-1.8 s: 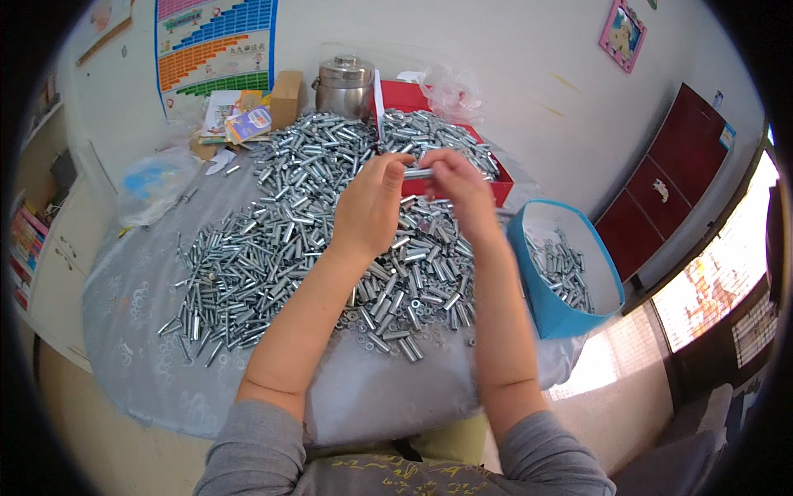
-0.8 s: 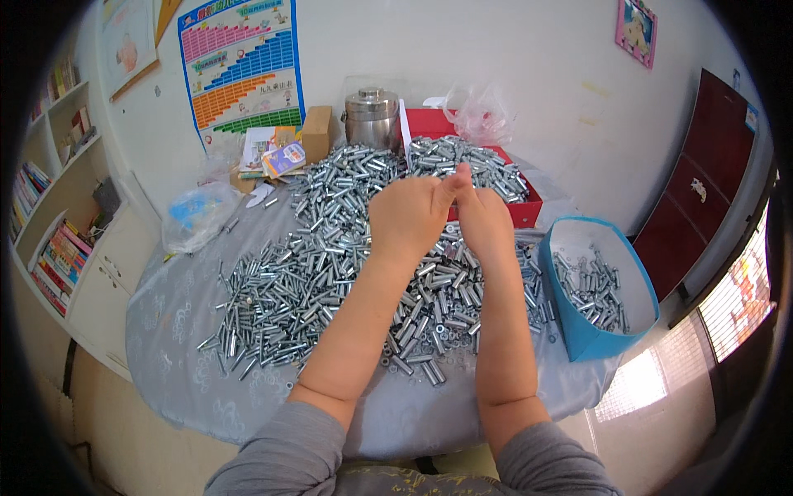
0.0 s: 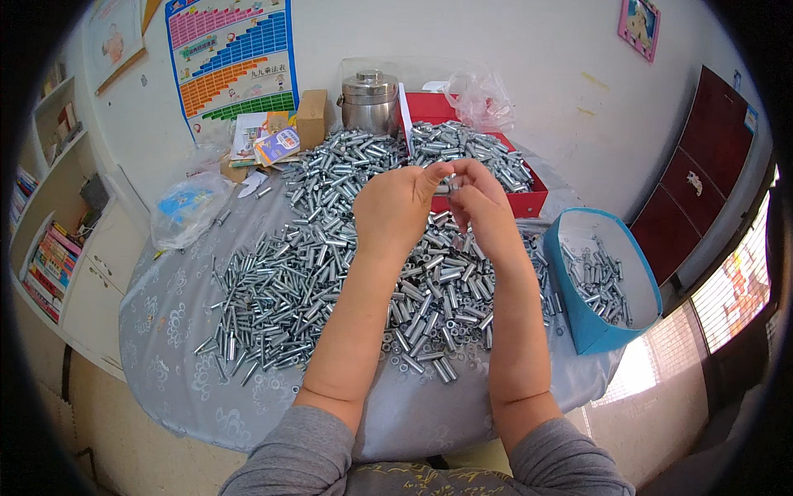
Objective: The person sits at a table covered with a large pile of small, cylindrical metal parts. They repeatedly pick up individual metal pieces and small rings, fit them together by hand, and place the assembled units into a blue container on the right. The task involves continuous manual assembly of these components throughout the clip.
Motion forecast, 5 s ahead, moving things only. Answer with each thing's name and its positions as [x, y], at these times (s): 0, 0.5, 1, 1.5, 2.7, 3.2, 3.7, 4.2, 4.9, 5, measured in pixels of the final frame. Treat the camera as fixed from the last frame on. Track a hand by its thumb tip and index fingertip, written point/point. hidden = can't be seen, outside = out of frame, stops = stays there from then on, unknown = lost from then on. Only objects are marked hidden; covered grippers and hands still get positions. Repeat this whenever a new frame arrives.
silver sleeve anchor bolt: [446, 185] [447, 198] [443, 196] [438, 194] [444, 193] [442, 193] [439, 194] [440, 194] [433, 193] [431, 195]
left hand: [446, 162]/[424, 187] [454, 166]/[426, 200] [445, 163]/[422, 199] [439, 159]/[419, 191] [448, 160]/[426, 197] [445, 158]/[421, 195] [442, 159]/[419, 195] stops
right hand: [455, 178]/[441, 175] [456, 180]/[444, 187] [455, 184]/[445, 178] [443, 179]/[437, 171] [454, 182]/[438, 175] [448, 182]/[433, 175] [450, 181]/[433, 177] [452, 175]/[431, 178] [445, 175]/[435, 198] [438, 177]/[427, 202]

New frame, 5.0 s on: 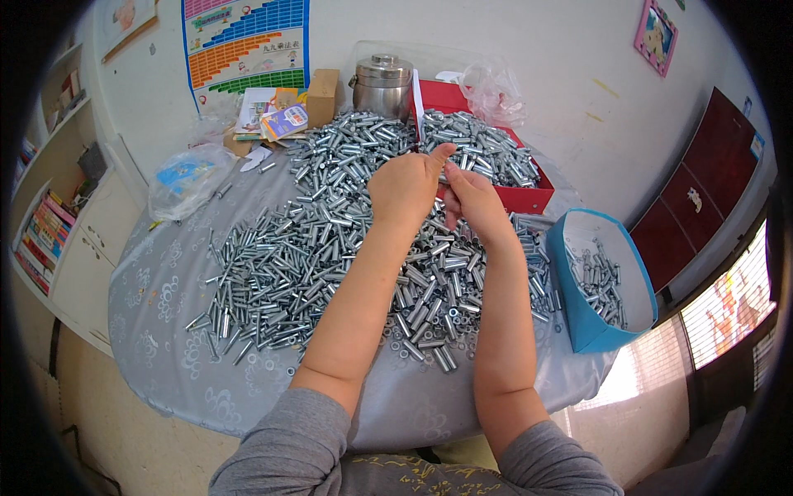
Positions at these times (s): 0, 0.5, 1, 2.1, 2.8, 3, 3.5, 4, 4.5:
silver sleeve anchor bolt: [444, 180] [446, 185] [494, 190] hidden hidden hidden hidden hidden hidden
silver sleeve anchor bolt: hidden hidden hidden hidden [444, 139] [444, 144] [445, 154] [451, 157] [466, 169]
left hand: [454, 146]/[429, 184] [456, 150]/[431, 188] [420, 152]/[383, 176] [468, 157]/[446, 183] [463, 139]/[440, 130] [448, 138]/[423, 152] [463, 145]/[438, 150] [469, 148]/[442, 146] [466, 145]/[445, 154]
right hand: [453, 162]/[438, 187] [446, 176]/[441, 185] [483, 186]/[493, 172] [559, 250]/[566, 251] [446, 145]/[433, 151] [442, 155]/[429, 185] [454, 164]/[439, 176] [460, 165]/[450, 169] [470, 164]/[456, 161]

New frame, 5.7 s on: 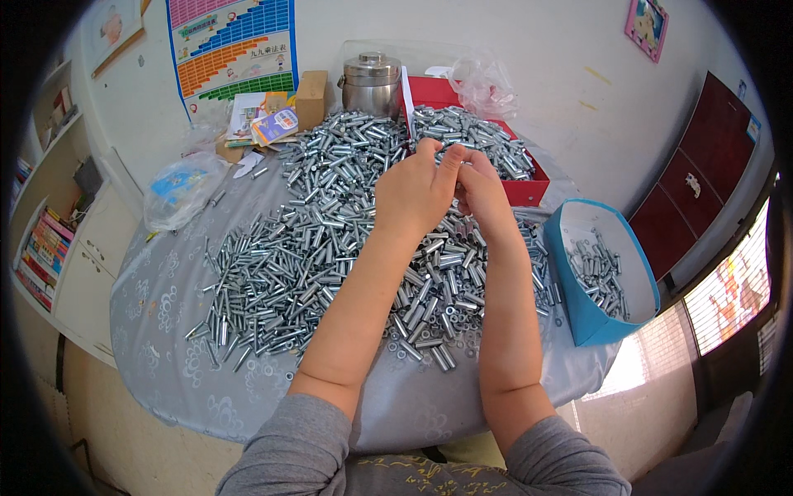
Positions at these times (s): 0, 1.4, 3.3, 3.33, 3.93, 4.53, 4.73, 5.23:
silver sleeve anchor bolt: [457, 177] [459, 180] [449, 183] [449, 184] [481, 191] hidden hidden hidden
left hand: [457, 146]/[439, 155] [457, 148]/[436, 157] [451, 148]/[429, 165] [450, 148]/[429, 168] [414, 153]/[381, 167] [455, 165]/[425, 185] [460, 167]/[431, 184] [436, 131]/[439, 116]
right hand: [455, 162]/[445, 160] [457, 169]/[447, 166] [441, 179]/[434, 188] [441, 182]/[434, 191] [471, 192]/[482, 185] [558, 255]/[566, 262] [564, 248]/[572, 260] [461, 151]/[457, 156]

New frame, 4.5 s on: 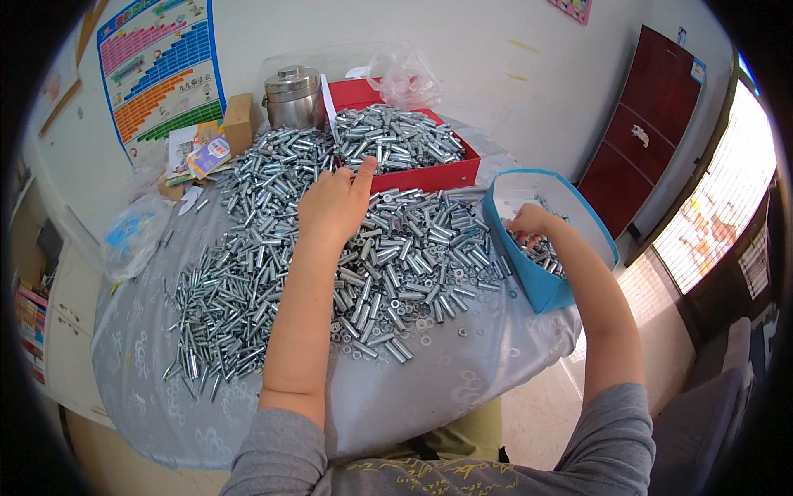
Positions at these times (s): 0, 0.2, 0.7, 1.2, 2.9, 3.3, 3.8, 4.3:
silver sleeve anchor bolt: hidden hidden [359, 153] hidden [360, 156] [368, 169] [380, 176] [379, 174]
left hand: [371, 162]/[350, 187] [376, 163]/[354, 184] [329, 136]/[344, 119] [347, 136]/[336, 151] [324, 132]/[371, 157] [338, 133]/[360, 154] [350, 135]/[367, 157] [354, 137]/[370, 155]
right hand: [503, 228]/[515, 233] [509, 220]/[520, 230] [369, 148]/[368, 153] [350, 155]/[355, 186] [369, 149]/[377, 167] [370, 157]/[367, 163] [387, 152]/[378, 163] [384, 167]/[368, 165]

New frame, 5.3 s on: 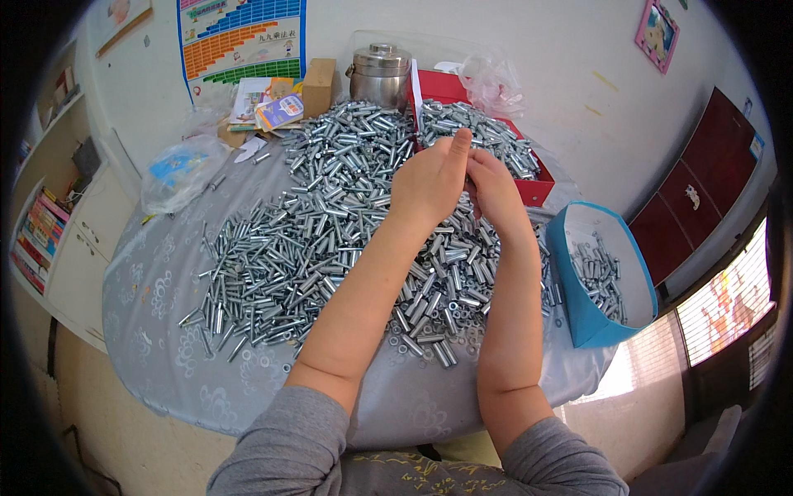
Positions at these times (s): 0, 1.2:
right hand: [472, 168]/[456, 155] [456, 160]/[450, 177]

